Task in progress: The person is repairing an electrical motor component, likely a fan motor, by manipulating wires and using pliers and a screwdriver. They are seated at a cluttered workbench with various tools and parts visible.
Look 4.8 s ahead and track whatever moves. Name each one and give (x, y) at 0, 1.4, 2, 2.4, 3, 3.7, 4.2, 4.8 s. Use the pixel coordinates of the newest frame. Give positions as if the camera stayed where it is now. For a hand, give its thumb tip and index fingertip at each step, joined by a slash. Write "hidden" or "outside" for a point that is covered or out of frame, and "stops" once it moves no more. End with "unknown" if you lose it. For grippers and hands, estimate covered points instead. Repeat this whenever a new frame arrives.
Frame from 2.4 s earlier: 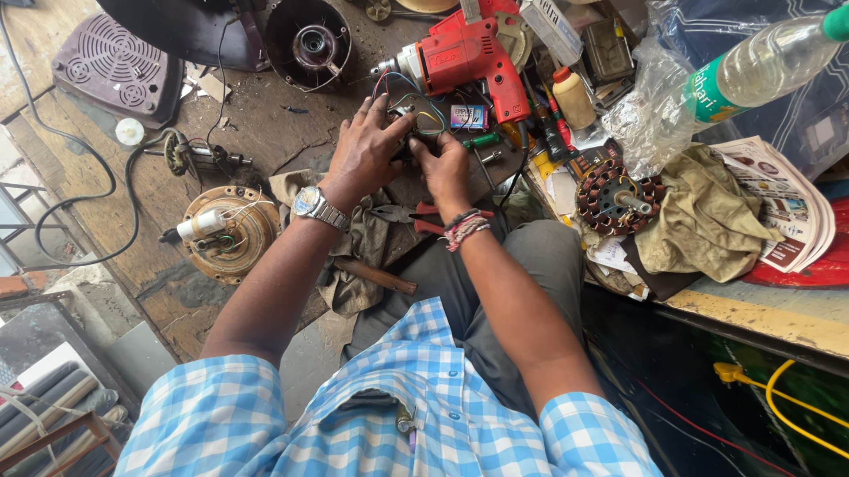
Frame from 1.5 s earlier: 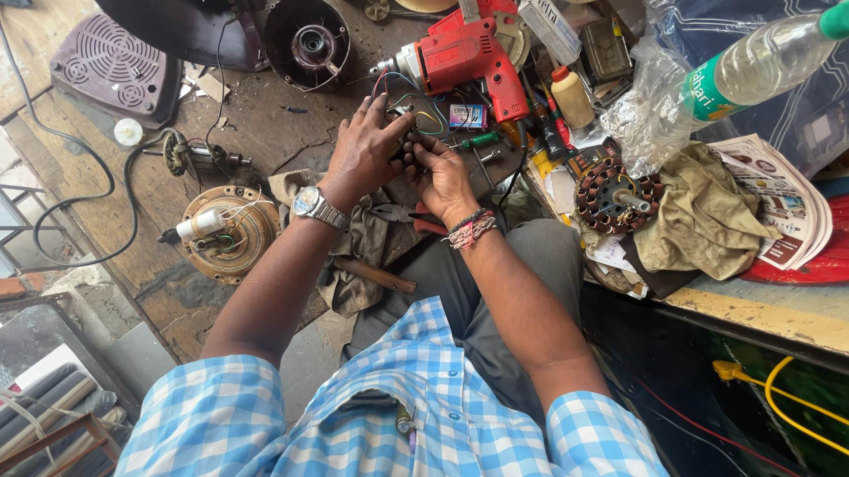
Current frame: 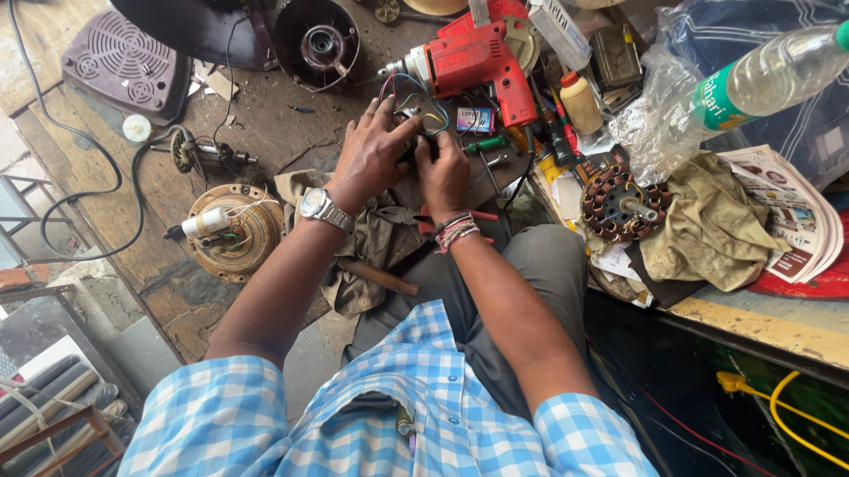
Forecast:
small electric motor with coloured wires: (405, 133) (404, 132) (406, 139) (388, 133) (405, 114) stops
left hand: (405, 168)/(419, 118) (407, 179)/(406, 128) (416, 175)/(382, 77) (417, 153)/(345, 103) (434, 135)/(368, 98) (438, 135)/(375, 96) stops
right hand: (420, 136)/(428, 139) (489, 173)/(491, 167) (470, 184)/(473, 177) (453, 176)/(456, 170) (443, 180)/(446, 171) stops

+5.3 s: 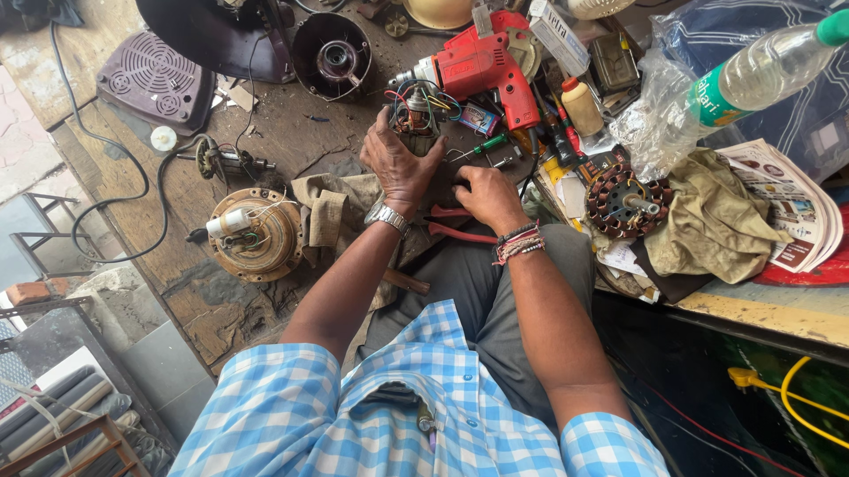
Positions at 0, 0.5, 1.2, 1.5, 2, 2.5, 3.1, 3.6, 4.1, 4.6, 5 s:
right hand: (454, 189)/(457, 180) (453, 189)/(455, 179) (453, 188)/(455, 178) (453, 188)/(455, 178) (453, 188)/(456, 177) (441, 196)/(453, 188) (421, 186)/(432, 181) (435, 186)/(443, 181) (452, 172)/(463, 169) stops

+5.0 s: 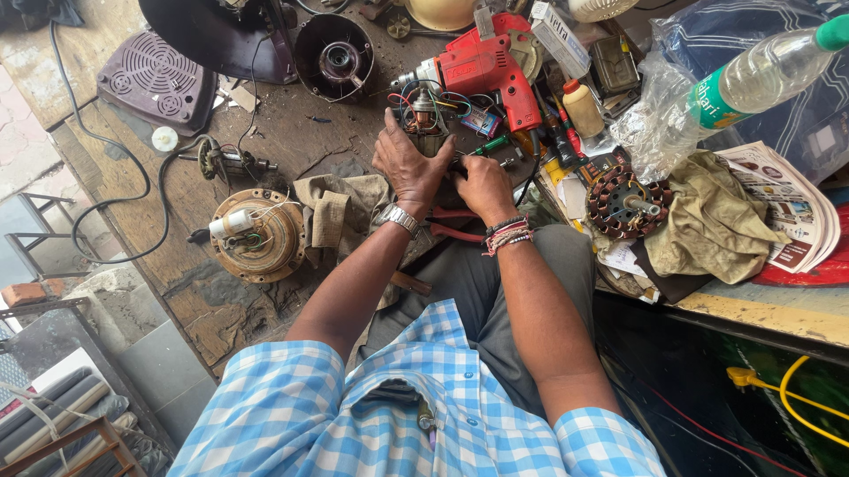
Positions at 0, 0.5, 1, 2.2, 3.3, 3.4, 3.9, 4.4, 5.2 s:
small electric motor with coloured wires: (423, 121) (424, 120) (427, 121) (438, 123) (389, 114) (385, 113) (409, 152) (417, 143) (410, 156)
red-handled pliers: (435, 220) (435, 220) (435, 220) (435, 220) (433, 220) (444, 213) (467, 158) (468, 151) (468, 151)
left hand: (455, 140)/(383, 107) (455, 140)/(383, 106) (457, 141)/(386, 107) (467, 147)/(406, 105) (416, 128)/(340, 98) (414, 125)/(333, 96) (433, 166)/(366, 147) (438, 150)/(360, 127) (431, 182)/(366, 114)
right hand: (452, 172)/(463, 171) (453, 173)/(463, 170) (454, 172)/(462, 168) (463, 180)/(469, 173) (444, 232)/(443, 201) (446, 226)/(452, 200) (449, 179)/(460, 154) (411, 211)/(439, 165) (476, 192)/(493, 174)

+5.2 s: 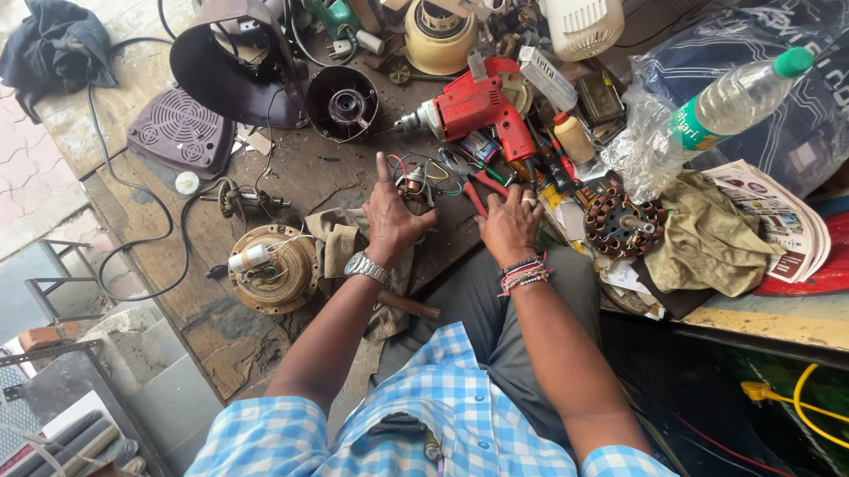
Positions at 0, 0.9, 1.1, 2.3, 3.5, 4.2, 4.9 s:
small electric motor with coloured wires: (414, 188) (408, 192) (409, 198) (414, 211) (415, 207) (431, 193) (436, 192)
left hand: (434, 212)/(371, 151) (431, 208)/(360, 161) (429, 224)/(367, 170) (433, 238)/(372, 193) (432, 233)/(384, 188) (446, 207)/(373, 157) (450, 206)/(398, 148)
right hand: (478, 219)/(494, 201) (468, 207)/(480, 186) (496, 211)/(505, 192) (454, 223)/(459, 213) (443, 208)/(449, 200) (456, 188)/(458, 175) (467, 181)/(465, 170)

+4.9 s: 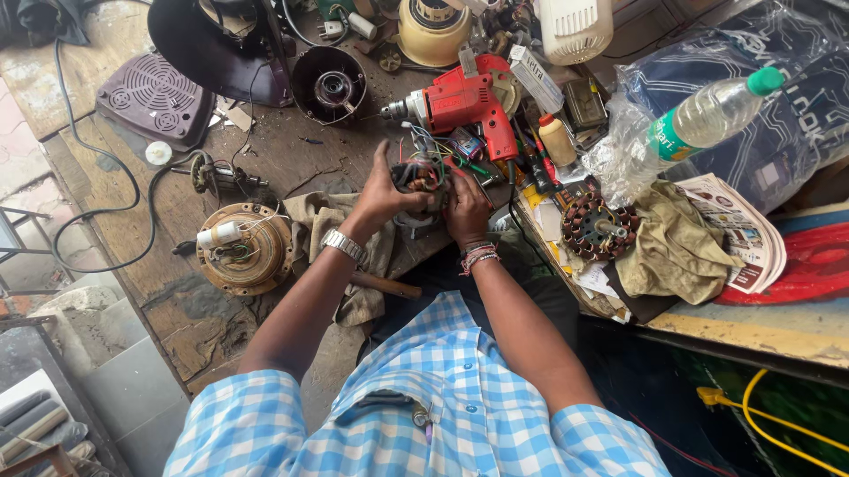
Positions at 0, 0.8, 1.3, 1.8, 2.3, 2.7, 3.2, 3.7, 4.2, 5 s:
small electric motor with coloured wires: (419, 186) (409, 146) (415, 138) (422, 145) stops
left hand: (432, 200)/(384, 138) (422, 163)/(376, 112) (420, 157)/(374, 102) (430, 161)/(374, 94) (447, 159)/(383, 92) (447, 159)/(380, 92) (436, 157)/(375, 86) (433, 161)/(376, 82) (434, 161)/(378, 84) (433, 162)/(379, 89)
right hand: (450, 177)/(449, 165) (420, 198)/(436, 180) (431, 189)/(423, 192) (451, 192)/(433, 209) (459, 194)/(439, 210) (455, 192)/(441, 208) (442, 200)/(427, 203) (451, 198)/(433, 212) (453, 194)/(443, 216) (437, 204)/(431, 208)

